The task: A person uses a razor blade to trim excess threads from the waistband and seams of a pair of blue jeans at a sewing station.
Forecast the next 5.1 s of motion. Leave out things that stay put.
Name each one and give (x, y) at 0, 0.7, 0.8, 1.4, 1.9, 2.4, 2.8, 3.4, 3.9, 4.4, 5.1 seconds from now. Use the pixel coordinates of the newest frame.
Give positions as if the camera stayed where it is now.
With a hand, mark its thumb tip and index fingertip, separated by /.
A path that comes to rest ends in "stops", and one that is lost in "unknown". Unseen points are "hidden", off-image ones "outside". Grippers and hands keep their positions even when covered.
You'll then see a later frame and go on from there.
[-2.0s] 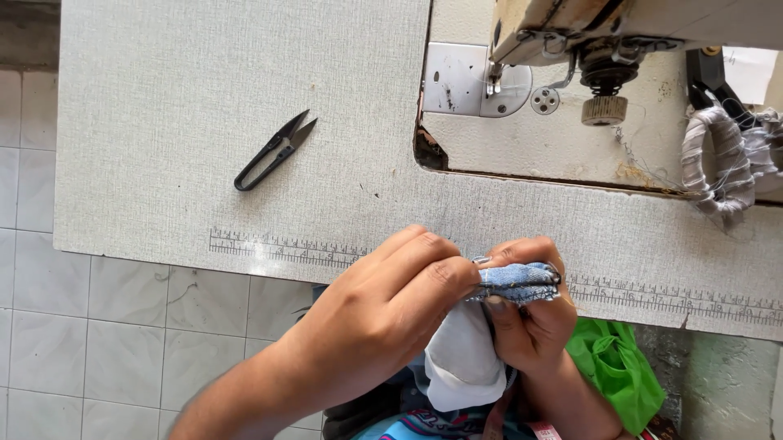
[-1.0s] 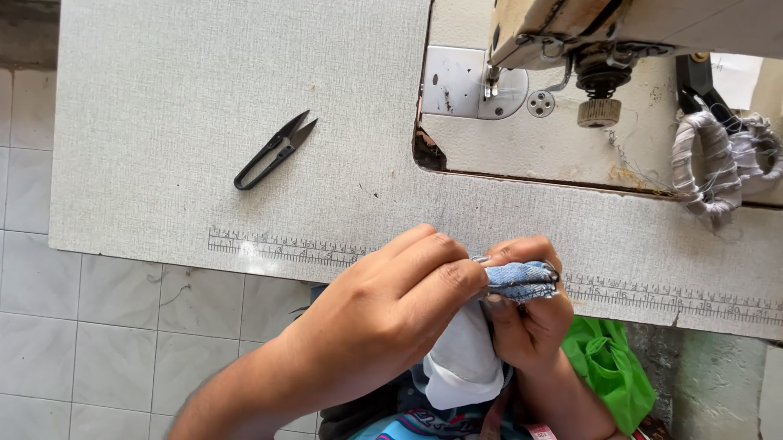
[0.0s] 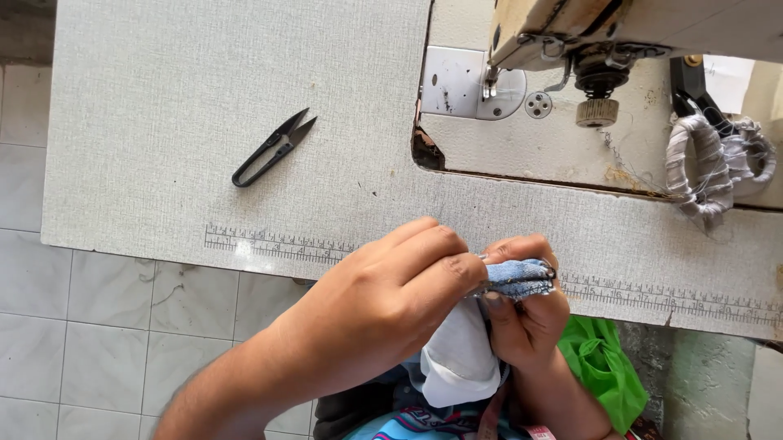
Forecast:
double-edged razor blade: hidden hidden hidden hidden (416, 191) (364, 217) (364, 217) (364, 217) (364, 217) (371, 209) (357, 293)
blue jeans: (492, 285) (496, 285) (501, 283) (492, 285) (447, 307) (465, 373) (458, 361) (512, 359) (495, 391) (434, 329) (438, 312)
left hand: (468, 273)/(473, 282) (476, 271)/(482, 268) (486, 273)/(474, 277) (463, 273)/(474, 284) (408, 198)/(416, 179) (450, 363)/(454, 369) (434, 388)/(438, 383) (501, 407)/(495, 393) (512, 349)/(531, 348) (403, 286)/(375, 207) (359, 301)/(367, 301)
right hand: (495, 295)/(485, 284) (494, 292)/(487, 282) (493, 290)/(491, 287) (493, 293)/(487, 285) (503, 298)/(486, 278) (501, 385)/(493, 367) (476, 379)/(462, 364) (517, 374)/(510, 358) (517, 401)/(533, 397) (479, 317)/(471, 315) (476, 309)/(476, 309)

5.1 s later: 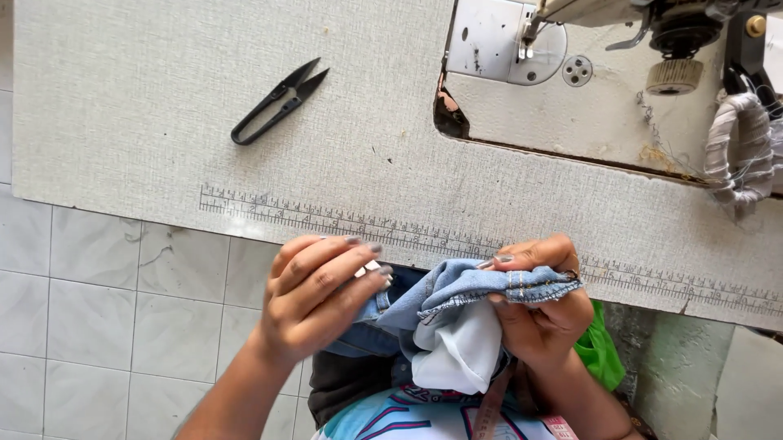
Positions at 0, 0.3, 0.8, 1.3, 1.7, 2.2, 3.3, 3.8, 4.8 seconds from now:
double-edged razor blade: (373, 270) (397, 265) (448, 254) (470, 266) (487, 275) (509, 288) hidden (507, 269) hidden
blue jeans: (455, 293) (499, 304) (472, 292) (496, 283) (499, 284) (508, 273) (498, 269) (503, 262) (492, 266)
left hand: (375, 278)/(382, 279) (471, 314)/(484, 291) (443, 269)/(454, 243) (464, 287)/(481, 273) (470, 292)/(479, 273) (499, 294)/(489, 285) (488, 280)/(486, 282) (488, 272)/(486, 274) (471, 277)/(456, 309)
right hand: (497, 293)/(496, 292) (496, 313)/(507, 308) (497, 295)/(505, 296) (497, 295)/(502, 285) (498, 293)/(509, 297) (502, 290)/(507, 292) (493, 278)/(502, 279) stops

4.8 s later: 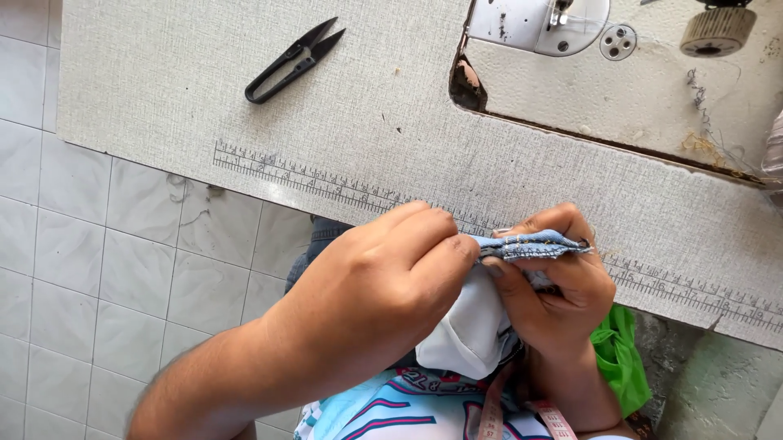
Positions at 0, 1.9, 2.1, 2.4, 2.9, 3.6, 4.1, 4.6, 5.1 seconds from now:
double-edged razor blade: hidden (339, 159) (339, 159) (339, 159) (339, 159) (338, 156) (340, 229) hidden hidden
blue jeans: (492, 248) (347, 400) (351, 407) (430, 310) (463, 302) (409, 279) (407, 274) (464, 255) (455, 263)
left hand: (457, 250)/(435, 281) (360, 359)/(396, 314) (366, 349)/(390, 337) (405, 292)/(413, 289) (447, 283)/(435, 290) (352, 210)/(323, 157) (319, 224)/(323, 226) (413, 270)/(426, 258) (404, 260)/(415, 262)

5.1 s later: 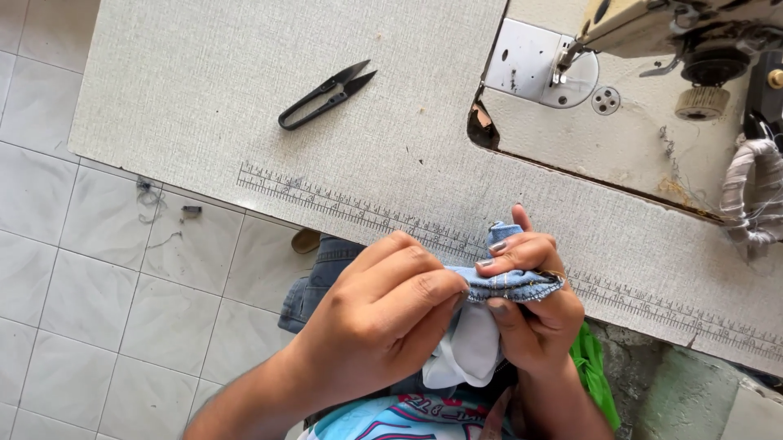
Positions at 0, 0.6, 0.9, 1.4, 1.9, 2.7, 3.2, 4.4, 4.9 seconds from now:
double-edged razor blade: hidden hidden (483, 295) (416, 184) (416, 197) (416, 197) (416, 197) (419, 262) (514, 280)
blue jeans: (480, 288) (483, 285) (486, 281) (472, 309) (528, 312) (562, 374) (501, 382) (471, 294) (501, 285)
left hand: (456, 284)/(462, 286) (457, 287)/(459, 293) (458, 293)/(436, 320) (427, 194)/(417, 154) (523, 324)/(517, 320) (572, 374)/(553, 364) (539, 333)/(557, 344) (412, 266)/(409, 259) (501, 286)/(498, 279)
right hand: (497, 298)/(482, 275) (496, 299)/(481, 282) (493, 298)/(478, 288) (549, 316)/(522, 294) (510, 407)/(505, 404) (565, 397)/(564, 379) (549, 396)/(551, 394) (512, 310)/(504, 303) (510, 307)/(503, 304)

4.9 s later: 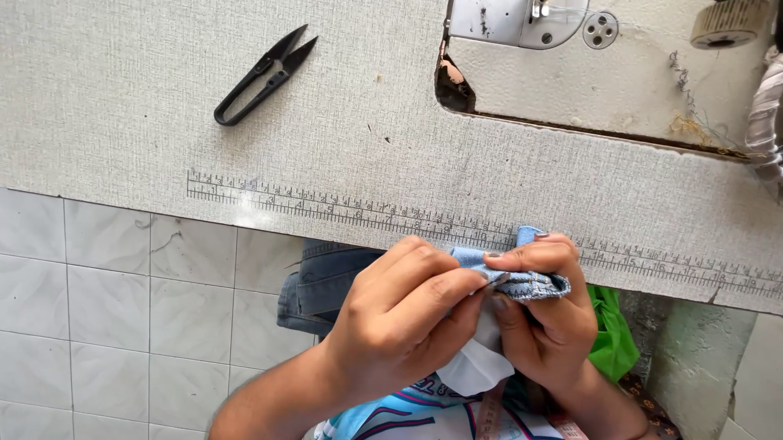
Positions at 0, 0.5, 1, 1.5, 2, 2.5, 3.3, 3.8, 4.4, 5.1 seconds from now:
left hand: (481, 289)/(477, 281) (482, 290)/(479, 287) (480, 289)/(480, 282) (472, 293)/(477, 293) (486, 286)/(484, 285) (471, 291)/(469, 305) (469, 283)/(457, 302) (467, 281)/(452, 310) (471, 286)/(459, 307) (484, 293)/(468, 314)
right hand: (501, 297)/(494, 292) (499, 295)/(493, 290) (501, 295)/(495, 293) (501, 298)/(493, 290) (501, 299)/(493, 293) (502, 300)/(496, 292) (496, 296)/(487, 278) (501, 297)/(491, 274) (502, 302)/(498, 291) (502, 302)/(509, 310)

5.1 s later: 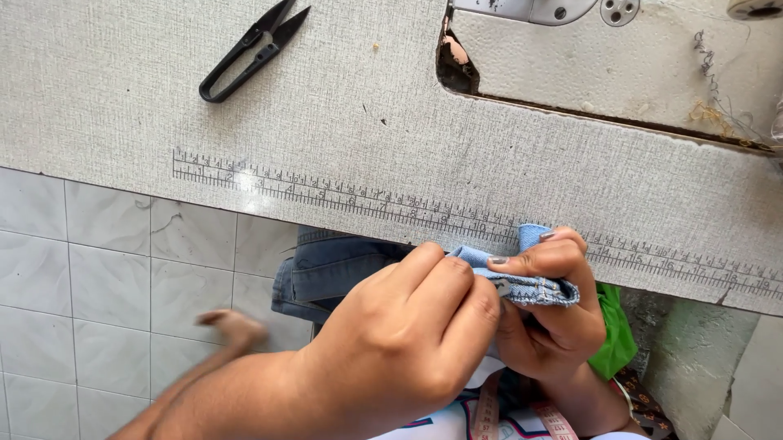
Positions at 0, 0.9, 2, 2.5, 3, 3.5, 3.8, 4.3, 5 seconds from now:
double-edged razor blade: (500, 287) hidden (373, 142) (373, 142) (366, 174) (374, 227) (431, 268) (470, 276) (539, 291)
blue jeans: (492, 274) (488, 317) (541, 320) (499, 294) (465, 279) (460, 273) (470, 268) (494, 260) (492, 254)
left hand: (480, 291)/(462, 312) (441, 190)/(427, 156) (549, 273)/(522, 283) (486, 237)/(488, 224) (391, 259)/(367, 196) (364, 240)/(367, 237) (409, 273)/(415, 268) (491, 294)/(497, 285) (521, 301)/(518, 276)
right hand: (500, 300)/(507, 307) (552, 355)/(550, 350) (574, 344)/(566, 337) (540, 319)/(533, 311) (518, 292)/(518, 301) (511, 290)/(511, 298) (513, 289)/(515, 300) stops

